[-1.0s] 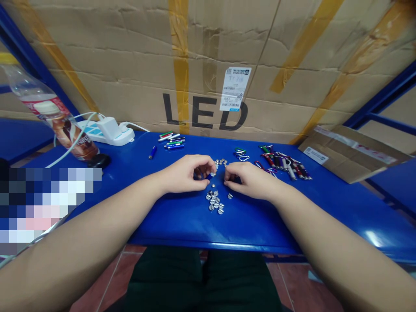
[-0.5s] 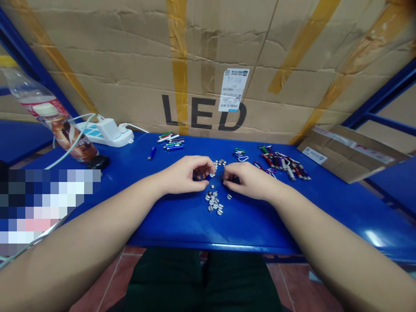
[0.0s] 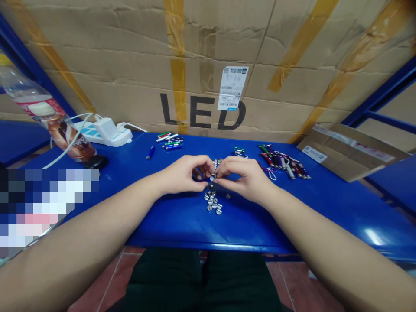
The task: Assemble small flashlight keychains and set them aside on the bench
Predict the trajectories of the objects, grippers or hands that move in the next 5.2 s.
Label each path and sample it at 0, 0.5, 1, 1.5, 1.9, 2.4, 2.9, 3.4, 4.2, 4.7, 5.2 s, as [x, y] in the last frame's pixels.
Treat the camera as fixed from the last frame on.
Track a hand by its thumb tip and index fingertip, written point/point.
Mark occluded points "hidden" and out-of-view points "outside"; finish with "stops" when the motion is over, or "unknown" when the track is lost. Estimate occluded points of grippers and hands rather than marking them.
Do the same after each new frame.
silver button battery: [228, 196] [228, 196] [228, 196] [218, 171] [219, 169] hidden hidden hidden hidden hidden hidden
left hand: [207, 185]/[212, 176] [209, 184]/[206, 175] [207, 184]/[211, 177] [212, 181]/[216, 175] [218, 175]/[217, 170] [218, 175]/[212, 175] [221, 173]/[209, 176] [221, 173]/[209, 179] [216, 173]/[213, 174] [218, 176]/[214, 175] [218, 170]/[212, 169]
right hand: [216, 180]/[220, 182] [214, 183]/[213, 184] [228, 201]/[230, 195] [221, 172]/[220, 174] [221, 170]/[219, 170] [214, 175]/[217, 174] [215, 173]/[216, 172] [218, 179]/[215, 181] [217, 175]/[219, 179] [216, 175]/[222, 182] [219, 169]/[219, 173]

